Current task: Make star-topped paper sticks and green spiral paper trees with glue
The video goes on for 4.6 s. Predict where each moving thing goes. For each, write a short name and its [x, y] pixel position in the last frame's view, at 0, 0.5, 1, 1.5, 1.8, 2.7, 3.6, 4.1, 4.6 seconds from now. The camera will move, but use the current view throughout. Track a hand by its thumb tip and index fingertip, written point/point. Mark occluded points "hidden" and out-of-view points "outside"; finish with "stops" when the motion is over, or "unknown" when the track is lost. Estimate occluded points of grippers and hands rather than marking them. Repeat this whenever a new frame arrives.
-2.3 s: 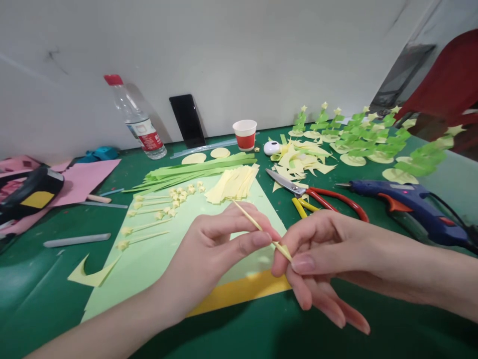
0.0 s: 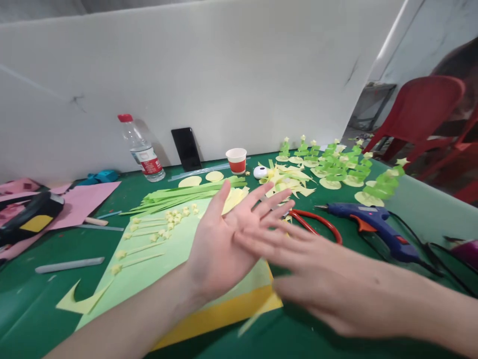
rolled pale yellow paper stick: [258, 313] [256, 294] [250, 249] [241, 278] [292, 177] [258, 223] [260, 237] [258, 239] [262, 245]
left hand: [231, 178]/[268, 179] [224, 179]/[254, 174] [223, 187]/[274, 182] [234, 206]/[283, 191] [219, 185]/[255, 174] [274, 226]/[284, 236] [282, 244]/[299, 257] [282, 245]/[298, 257] [280, 254]/[293, 269]
right hand: [296, 278]/[303, 298] [288, 275]/[288, 294] [257, 260]/[264, 285] [253, 273]/[262, 297] [292, 190]/[297, 208] [274, 242]/[283, 265] [280, 257]/[299, 295] [280, 274]/[299, 310] [283, 270]/[286, 284]

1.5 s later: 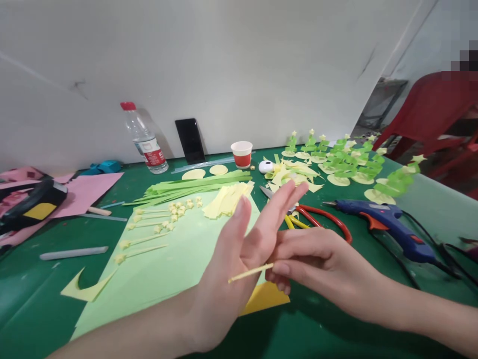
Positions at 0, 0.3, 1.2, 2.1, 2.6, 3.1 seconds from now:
rolled pale yellow paper stick: [252, 271] [309, 166] [271, 214] [276, 229] [274, 230] [278, 237]
left hand: [251, 192]/[298, 181] [229, 173]/[267, 163] [289, 218]/[300, 228] [301, 236]/[324, 250] [300, 237]/[321, 251] [298, 246]/[314, 263]
right hand: [266, 266]/[275, 291] [309, 181]/[313, 200] [289, 234]/[300, 259] [299, 250]/[320, 291] [300, 268]/[325, 308] [303, 263]/[308, 279]

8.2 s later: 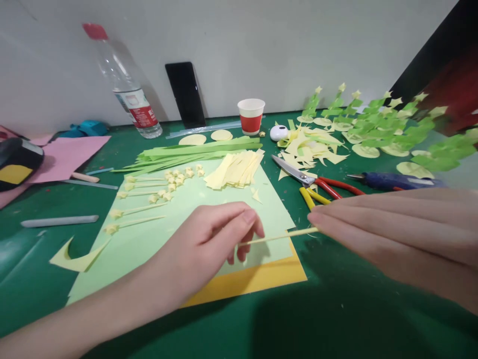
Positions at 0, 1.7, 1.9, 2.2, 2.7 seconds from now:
rolled pale yellow paper stick: [282, 236] [287, 251] [286, 254] [280, 220] [282, 213]
left hand: [255, 215]/[257, 254] [286, 257]/[283, 302] [288, 257]/[283, 305] [273, 212]/[273, 269] [263, 215]/[248, 264]

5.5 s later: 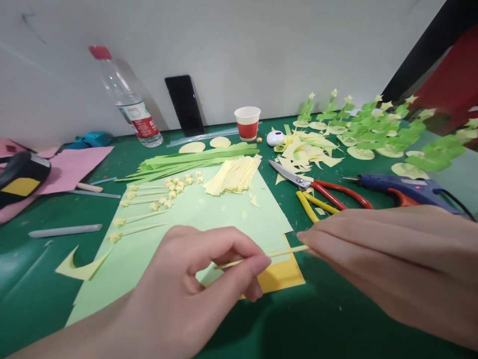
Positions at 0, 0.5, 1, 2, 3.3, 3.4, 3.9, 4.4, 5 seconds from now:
rolled pale yellow paper stick: [267, 257] [266, 251] [268, 236] [277, 232] [278, 230] [278, 230] [278, 228] [279, 227] [280, 259]
left hand: [259, 255]/[270, 289] [261, 249]/[271, 282] [252, 235]/[268, 265] [238, 223]/[240, 260] [247, 219]/[248, 256] [250, 224]/[246, 267] [251, 225]/[246, 260] [248, 230]/[244, 253] [266, 268]/[276, 265]

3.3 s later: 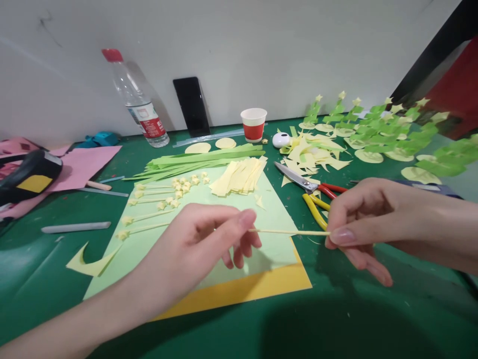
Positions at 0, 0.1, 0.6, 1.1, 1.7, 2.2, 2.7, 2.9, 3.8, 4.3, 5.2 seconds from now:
rolled pale yellow paper stick: [288, 232] [288, 233] [288, 231] [289, 229] [290, 262] [293, 256] [295, 239] [293, 219] [293, 227] [271, 266] [266, 264]
left hand: [257, 221]/[258, 257] [260, 226]/[256, 269] [260, 227]/[256, 262] [257, 232]/[254, 254] [276, 270]/[286, 268] [275, 262]/[275, 275] [284, 245]/[284, 284] [273, 234]/[272, 248] [265, 231]/[267, 255] [289, 267]/[291, 273] [275, 265]/[285, 273]
right hand: [329, 256]/[354, 264] [325, 254]/[352, 264] [319, 259]/[354, 265] [331, 257]/[361, 266] [329, 287]/[348, 288] [314, 262]/[341, 290] [344, 214]/[321, 227] [331, 211]/[325, 224] [348, 218]/[331, 237] [301, 248]/[316, 282] [292, 258]/[288, 278]

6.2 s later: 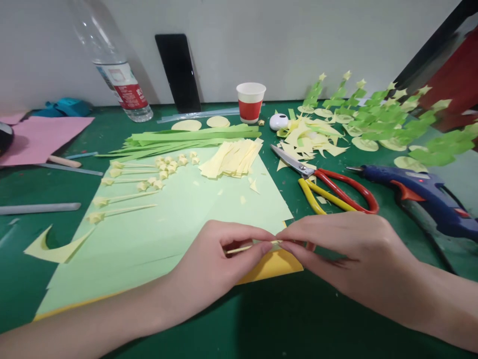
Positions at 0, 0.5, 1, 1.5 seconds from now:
left hand: [271, 245]/[293, 255] [275, 256]/[289, 266] [272, 255]/[283, 265] [272, 250]/[283, 260]
right hand: [290, 236]/[281, 257] [280, 248]/[286, 260] stops

